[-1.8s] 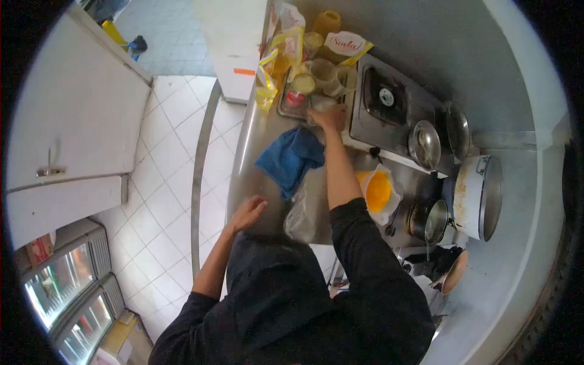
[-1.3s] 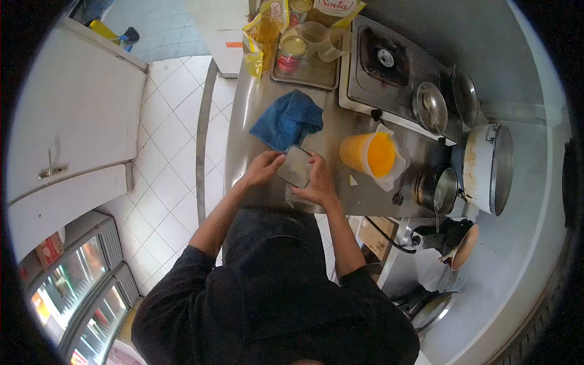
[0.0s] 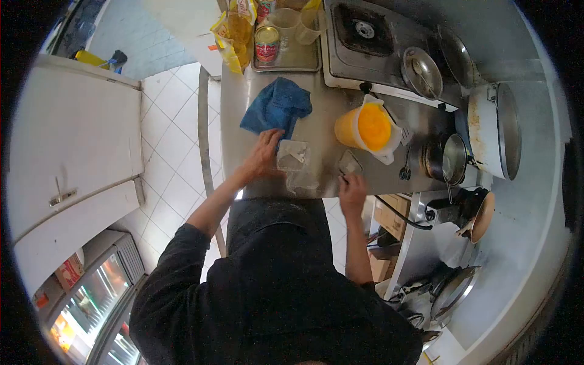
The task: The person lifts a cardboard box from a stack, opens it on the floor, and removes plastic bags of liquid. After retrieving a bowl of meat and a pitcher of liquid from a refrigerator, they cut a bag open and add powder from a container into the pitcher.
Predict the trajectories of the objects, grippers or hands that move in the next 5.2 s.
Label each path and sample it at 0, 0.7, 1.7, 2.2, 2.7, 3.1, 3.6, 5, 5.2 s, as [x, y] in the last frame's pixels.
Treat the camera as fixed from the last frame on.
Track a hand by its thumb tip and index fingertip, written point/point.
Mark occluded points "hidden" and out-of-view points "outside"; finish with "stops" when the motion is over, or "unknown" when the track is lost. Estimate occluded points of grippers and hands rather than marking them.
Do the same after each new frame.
clear square powder container: [292, 156] [292, 158] [345, 164] [366, 154] [332, 139] [355, 151] [359, 156] [326, 157] [327, 159]
square lid with dark clips: [349, 166] [337, 176] stops
small white spoon: hidden [297, 156] [349, 176] [369, 175] [384, 143] [368, 166] [361, 169] [324, 171] [324, 171]
left hand: [284, 170]/[283, 131] [291, 173]/[282, 139] [339, 184]/[331, 147] [361, 173]/[350, 135] [335, 160]/[310, 126] [351, 170]/[340, 132] [352, 174]/[343, 136] [325, 171]/[307, 138] [324, 173]/[309, 141]
right hand: [341, 180]/[346, 178] [302, 158]/[305, 153] [351, 193]/[347, 183] [382, 198]/[381, 190] [397, 154]/[395, 151] [370, 185]/[368, 174] [363, 188]/[360, 177] [334, 188]/[328, 175] [333, 190]/[328, 177]

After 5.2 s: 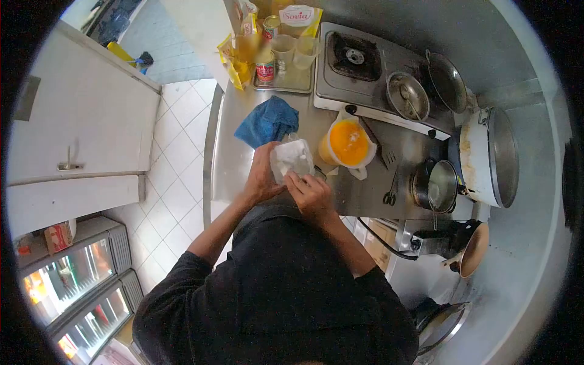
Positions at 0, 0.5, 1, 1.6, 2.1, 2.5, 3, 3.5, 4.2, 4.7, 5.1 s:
clear square powder container: [292, 161] [297, 160] [303, 163] [297, 155] [282, 160] [276, 168] [270, 170] stops
square lid with dark clips: [317, 191] [317, 191] [317, 191] [317, 191] [317, 191] [305, 178] [297, 169] [251, 171] [261, 170] stops
small white spoon: [287, 171] [292, 174] [299, 174] [315, 167] [345, 158] [285, 162] hidden hidden hidden hidden hidden
left hand: [289, 175]/[277, 143] [298, 176]/[284, 142] [299, 177]/[288, 143] [301, 174]/[281, 137] [285, 179]/[266, 147] [278, 184]/[264, 153] [270, 184]/[257, 152] [255, 180]/[260, 173] [251, 178]/[253, 177] [252, 173]/[254, 172] [252, 171]/[254, 176]
right hand: [294, 189]/[290, 176] [307, 194]/[303, 183] [305, 195]/[301, 181] [328, 197]/[326, 185] [354, 173]/[356, 169] [289, 164]/[293, 149] [302, 194]/[320, 164] [280, 184]/[271, 178] [287, 168]/[289, 169] stops

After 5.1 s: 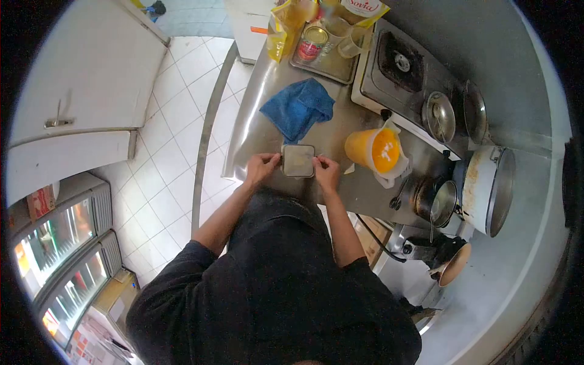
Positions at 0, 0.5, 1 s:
square lid with dark clips: [298, 161] [292, 156] [306, 150]
left hand: [279, 156]/[278, 161] [265, 154]/[266, 148] [290, 159]/[295, 150]
right hand: [315, 158]/[319, 159] [293, 179]/[297, 140] [306, 168]/[329, 143]

